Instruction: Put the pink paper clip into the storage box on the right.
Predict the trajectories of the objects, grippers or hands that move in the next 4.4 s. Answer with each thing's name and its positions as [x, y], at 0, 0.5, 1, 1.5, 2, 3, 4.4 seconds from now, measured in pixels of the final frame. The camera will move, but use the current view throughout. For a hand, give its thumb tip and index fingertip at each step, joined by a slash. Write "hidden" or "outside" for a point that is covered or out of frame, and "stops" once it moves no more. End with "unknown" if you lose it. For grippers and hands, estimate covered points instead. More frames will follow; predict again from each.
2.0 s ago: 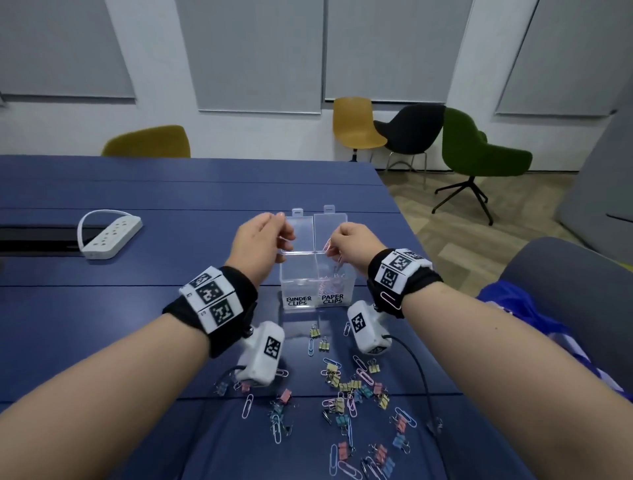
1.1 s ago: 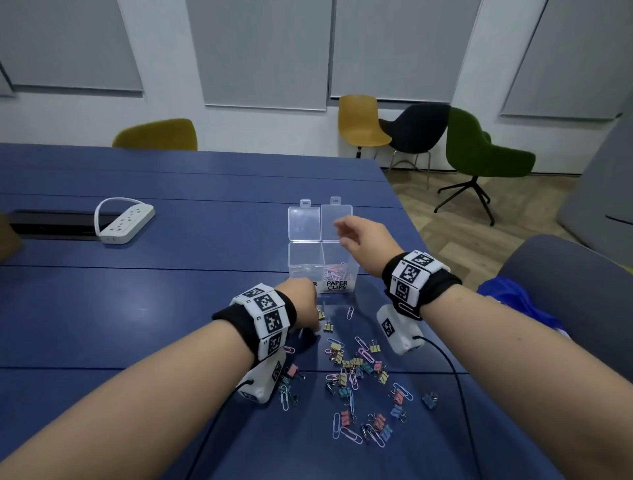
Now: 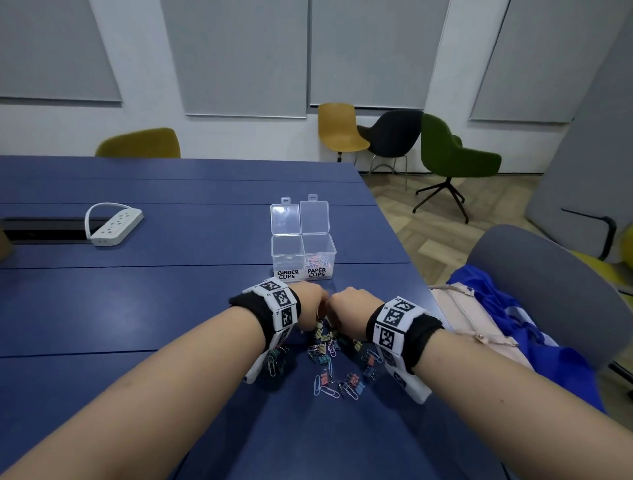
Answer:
bunch of pink and blue paper clips: hidden [355, 296] hidden hidden hidden hidden [415, 345]
left hand: [310, 320]/[319, 314] [310, 321]/[307, 321] [294, 319]/[294, 310] [297, 307]/[287, 313] [323, 354]/[313, 341] [321, 342]/[316, 334] [322, 393]/[308, 385]
right hand: [341, 316]/[335, 316] [355, 301]/[350, 300] [344, 338]/[341, 341] [334, 344]/[335, 333] [334, 345]/[338, 338] [348, 348]/[344, 350] [406, 331]/[401, 330]

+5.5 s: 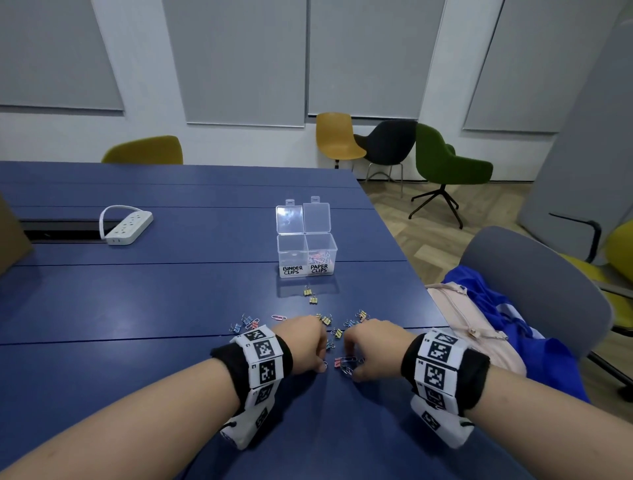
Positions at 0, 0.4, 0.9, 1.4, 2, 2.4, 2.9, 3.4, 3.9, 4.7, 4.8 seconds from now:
bunch of pink and blue paper clips: hidden hidden hidden [323, 302] hidden hidden hidden [303, 297] hidden hidden hidden
bunch of pink and blue paper clips: hidden hidden hidden [224, 330] [222, 335] [220, 338] [232, 321] [227, 313] [221, 305] hidden hidden
left hand: [324, 366]/[321, 361] [317, 370]/[301, 369] [303, 361]/[292, 367] [235, 319]/[242, 316] [286, 390]/[279, 388] [233, 337]/[230, 334] [248, 319]/[244, 318] [259, 342]/[248, 333] [232, 303]/[233, 298] [257, 319]/[254, 317] [260, 315]/[257, 316]
right hand: [354, 371]/[351, 356] [356, 360]/[357, 358] [340, 340]/[346, 342] [321, 303]/[324, 301] [287, 296]/[286, 304] [279, 323]/[280, 315] [289, 310]/[288, 304] [303, 303]/[303, 294] [279, 326]/[274, 336] [301, 337]/[317, 334] [296, 346]/[316, 335]

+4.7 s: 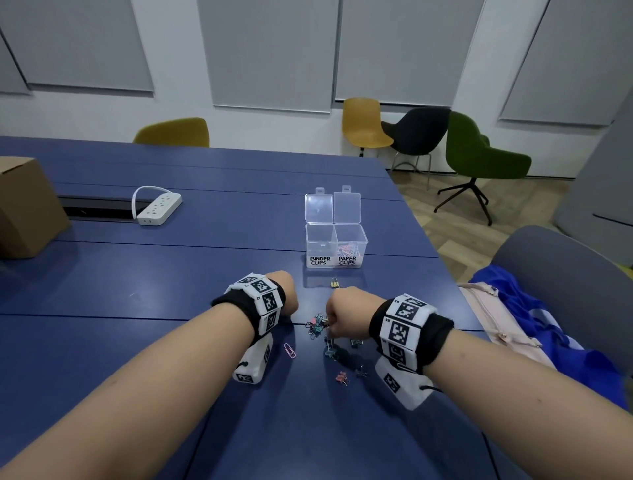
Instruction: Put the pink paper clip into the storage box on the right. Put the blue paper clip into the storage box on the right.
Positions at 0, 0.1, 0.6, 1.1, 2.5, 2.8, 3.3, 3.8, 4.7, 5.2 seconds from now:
bunch of pink and blue paper clips: hidden hidden hidden hidden [387, 241] [366, 228] hidden hidden hidden hidden
left hand: [284, 308]/[282, 307] [288, 305]/[285, 306] [269, 295]/[265, 294] [280, 304]/[277, 307] [339, 203]/[345, 214] [343, 188]/[350, 214] [320, 238]/[330, 239] [343, 278]/[340, 266] [324, 328]/[326, 316] [319, 314]/[317, 313]
right hand: [329, 331]/[346, 328] [324, 339]/[345, 331] [327, 313]/[344, 323] [294, 344]/[294, 332] [389, 244]/[393, 243] [366, 228]/[373, 227] [347, 223]/[347, 223] [394, 267]/[391, 269] [382, 337]/[384, 322] [389, 328]/[392, 323]

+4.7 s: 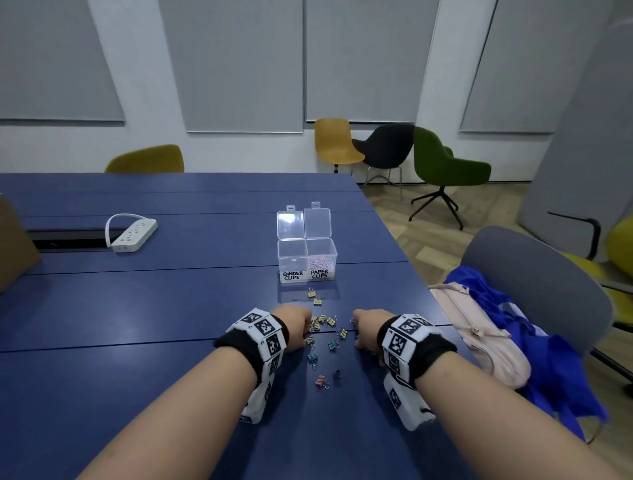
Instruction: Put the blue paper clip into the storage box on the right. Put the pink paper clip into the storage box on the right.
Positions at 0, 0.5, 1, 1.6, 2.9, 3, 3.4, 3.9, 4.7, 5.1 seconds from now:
bunch of colored binder clips: hidden hidden hidden [294, 344] [276, 351] [276, 356] hidden hidden hidden hidden
left hand: [302, 336]/[303, 325] [297, 323]/[295, 323] [288, 319]/[292, 323] [306, 325]/[306, 340] [294, 349]/[288, 347] [288, 357]/[287, 349] [303, 343]/[306, 348] [310, 354]/[300, 358] [292, 231]/[295, 234] [260, 245]/[264, 245]
right hand: [357, 340]/[360, 325] [364, 331]/[365, 325] [386, 328]/[385, 326] [405, 320]/[402, 317] [329, 381]/[335, 359] [332, 375]/[330, 360] [363, 379]/[340, 373] [362, 357]/[356, 352] [318, 229]/[318, 230] [297, 230]/[291, 225]

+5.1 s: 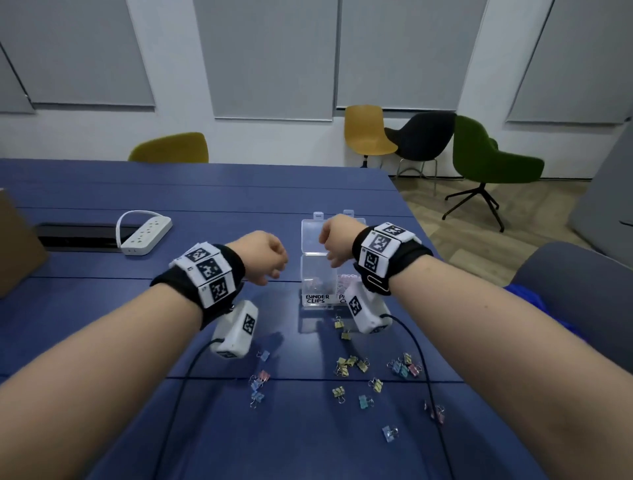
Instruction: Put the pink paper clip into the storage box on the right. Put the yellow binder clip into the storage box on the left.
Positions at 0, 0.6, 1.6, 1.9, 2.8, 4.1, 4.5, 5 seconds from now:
bunch of blue and pink binder clips: [259, 386] [280, 373] [295, 355] hidden hidden hidden hidden hidden
bunch of yellow and blue binder clips: hidden hidden hidden hidden hidden [364, 377] [376, 391] [368, 370]
left hand: [281, 264]/[286, 266] [279, 399]/[278, 369] [299, 352]/[305, 346] [344, 346]/[316, 353] [337, 383]/[331, 364] [326, 324]/[339, 313] [343, 376]/[340, 375] [392, 467]/[366, 387]
right hand: [326, 245]/[319, 239] [411, 447]/[436, 400] [389, 382]/[393, 382] [417, 341]/[418, 346] [382, 371]/[384, 365] [373, 336]/[367, 336] [385, 396]/[348, 378] [382, 389]/[377, 384]

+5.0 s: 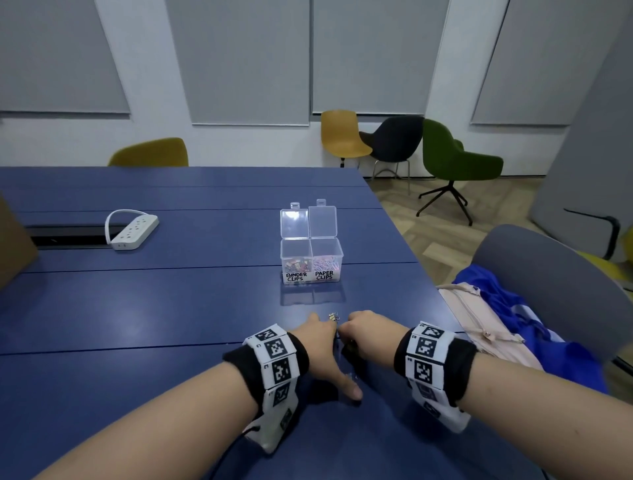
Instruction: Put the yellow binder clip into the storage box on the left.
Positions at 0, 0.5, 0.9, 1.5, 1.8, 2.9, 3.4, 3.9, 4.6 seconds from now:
bunch of yellow and blue binder clips: [340, 327] [334, 313] hidden hidden hidden [359, 302] [358, 304] [358, 305] hidden
left hand: [358, 393]/[338, 340] [332, 358]/[337, 347] [294, 341]/[301, 338] [295, 336]/[299, 336] [289, 330]/[290, 331] [305, 291]/[295, 304] [344, 321]/[329, 306] [310, 299]/[307, 308] [285, 207]/[287, 226]
right hand: [352, 341]/[348, 340] [340, 308]/[334, 305] [318, 315]/[315, 311] [315, 314]/[310, 318] [315, 320]/[315, 319] [346, 285]/[355, 292] [347, 295]/[360, 300] [367, 321]/[357, 317] [302, 240]/[301, 230]

